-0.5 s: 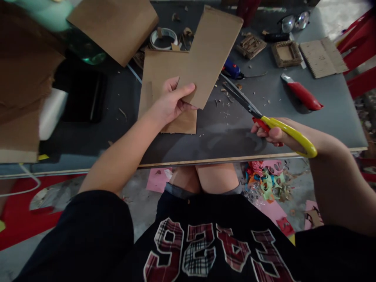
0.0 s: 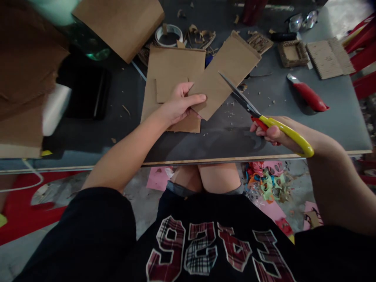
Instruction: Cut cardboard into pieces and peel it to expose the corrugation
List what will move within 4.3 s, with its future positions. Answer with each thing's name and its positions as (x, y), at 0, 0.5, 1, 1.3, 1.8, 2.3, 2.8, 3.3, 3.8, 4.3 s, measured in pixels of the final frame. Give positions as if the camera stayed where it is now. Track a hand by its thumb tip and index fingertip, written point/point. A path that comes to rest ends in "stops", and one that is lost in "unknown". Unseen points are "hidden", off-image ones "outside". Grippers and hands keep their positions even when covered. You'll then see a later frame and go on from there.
scissors with yellow and red handles: (257, 117) (254, 118) (251, 122) (252, 123) (247, 124) (247, 124) (243, 124) (240, 121) (280, 114) (284, 118)
cardboard piece with a folded edge: (223, 76) (222, 78) (222, 77) (222, 76) (219, 79) (224, 83) (231, 86) (235, 89) (235, 89) (235, 82)
small cardboard rectangle: hidden hidden hidden hidden hidden hidden hidden (206, 110) (189, 98) (172, 86)
left hand: (206, 98)/(208, 94) (205, 101)/(205, 97) (206, 105)/(204, 99) (206, 105)/(204, 99) (205, 99)/(204, 100) (210, 107)/(203, 108) (212, 110)/(205, 110) (210, 105)/(204, 105) (205, 82)/(197, 80) (232, 91)/(223, 83)
right hand: (267, 130)/(254, 137) (259, 134)/(254, 138) (247, 133)/(259, 140) (246, 134)/(261, 140) (239, 132)/(263, 141) (241, 137)/(257, 143) (231, 133)/(257, 141) (224, 125)/(247, 140) (275, 113)/(272, 136) (288, 116)/(273, 139)

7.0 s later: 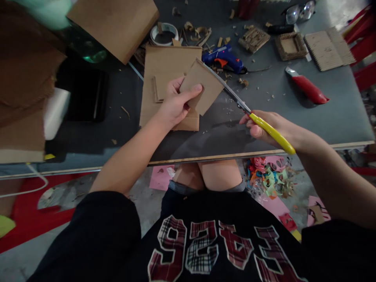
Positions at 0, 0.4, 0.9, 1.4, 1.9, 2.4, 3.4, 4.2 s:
scissors with yellow and red handles: (247, 111) (249, 113) (246, 110) (246, 112) (244, 112) (244, 114) (239, 113) (246, 92)
cardboard piece with a folded edge: (201, 86) (203, 86) (197, 86) (198, 87) (196, 86) (197, 88) (205, 97) (202, 92)
left hand: (201, 86)/(198, 84) (204, 88)/(198, 87) (202, 84)/(195, 84) (203, 87)/(198, 82) (202, 84)/(195, 85) (203, 85)/(196, 86) (206, 94)/(203, 95) (211, 99)/(204, 83)
right hand: (251, 129)/(243, 129) (251, 139)/(240, 126) (246, 130)/(243, 127) (251, 136)/(243, 129) (240, 123)/(246, 132) (233, 122)/(257, 135) (225, 117)/(248, 134) (238, 89)/(236, 117)

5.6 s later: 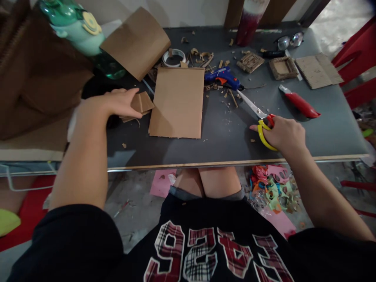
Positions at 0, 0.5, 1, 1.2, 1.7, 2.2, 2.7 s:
scissors with yellow and red handles: (261, 117) (264, 117) (265, 117) (263, 117) (261, 117) (268, 115) (268, 130)
large cardboard sheet: (178, 102) (178, 102) (178, 102) (178, 102) (184, 102) (183, 75) (180, 108)
curled brown paper sheet: (137, 43) (137, 43) (114, 30) (143, 32) (135, 50) stops
left hand: (149, 114)/(138, 89) (136, 68)/(130, 64) (187, 60)/(178, 55) (192, 85)/(185, 78) (183, 98)/(169, 88) (167, 69)/(164, 65) (165, 93)/(163, 100)
right hand: (249, 124)/(268, 130) (253, 125)/(269, 129) (252, 126)/(270, 126) (253, 125)/(268, 130) (252, 125)/(269, 128) (255, 126)/(269, 127) (271, 138)/(261, 144)

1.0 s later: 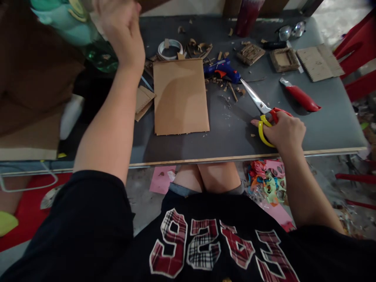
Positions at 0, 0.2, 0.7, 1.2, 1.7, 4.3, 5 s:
scissors with yellow and red handles: (265, 110) (263, 111) (261, 111) (268, 109) (269, 123) (247, 123) (250, 124)
large cardboard sheet: (180, 96) (180, 96) (182, 96) (181, 66) (178, 102) (188, 108) (190, 109)
curled brown paper sheet: (103, 14) (135, 17) (129, 40) stops
left hand: (184, 49)/(175, 44) (190, 76)/(183, 70) (181, 92)/(165, 81) (164, 59)/(160, 54) (161, 86)/(160, 94) (182, 100)/(178, 94) (182, 101)/(179, 95)
right hand: (252, 120)/(269, 121) (253, 119)/(268, 124) (252, 120)/(269, 122) (255, 120)/(269, 121) (272, 132)/(261, 138) (251, 132)/(256, 139) (252, 131)/(256, 140)

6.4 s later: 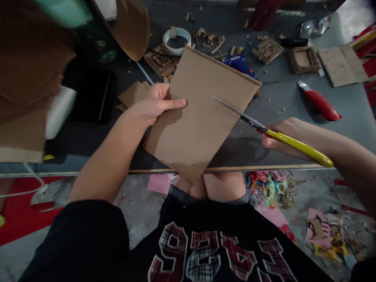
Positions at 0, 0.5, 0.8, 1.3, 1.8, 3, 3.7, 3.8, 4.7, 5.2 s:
scissors with yellow and red handles: (263, 129) (263, 129) (261, 129) (258, 127) (259, 127) (310, 81) (273, 121) (269, 125) (269, 121) (264, 125)
large cardboard sheet: (200, 112) (203, 110) (202, 109) (204, 108) (205, 109) (219, 120) (186, 102) (189, 103) (192, 102) (192, 104)
left hand: (192, 102)/(187, 96) (193, 103)/(191, 97) (194, 104)/(189, 96) (194, 105)/(191, 95) (197, 107)/(193, 95) (233, 157)/(229, 114) (184, 86)/(174, 85) (186, 92)/(178, 89) (184, 92)/(179, 88) (188, 100)/(182, 91)
right hand: (256, 141)/(275, 146) (249, 139)/(273, 146) (248, 141)/(271, 147) (239, 136)/(265, 143) (246, 142)/(270, 145) (260, 112)/(277, 106) unknown

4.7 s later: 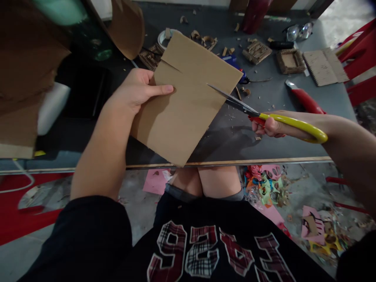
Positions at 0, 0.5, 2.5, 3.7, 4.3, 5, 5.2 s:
scissors with yellow and red handles: (257, 114) (254, 119) hidden (247, 123) (264, 105) (295, 107) (295, 107)
large cardboard sheet: (186, 98) (186, 99) (196, 94) (196, 99) (170, 124) (153, 45) (175, 34)
rectangular cardboard strip: hidden hidden hidden hidden (208, 95) (250, 99) (241, 81)
left hand: (177, 87)/(173, 85) (180, 94)/(176, 88) (188, 103)/(186, 88) (190, 100)/(186, 90) (179, 111)/(178, 96) (123, 15)/(116, 8) (156, 10)/outside
right hand: (265, 122)/(264, 136) (254, 123)/(260, 139) unknown

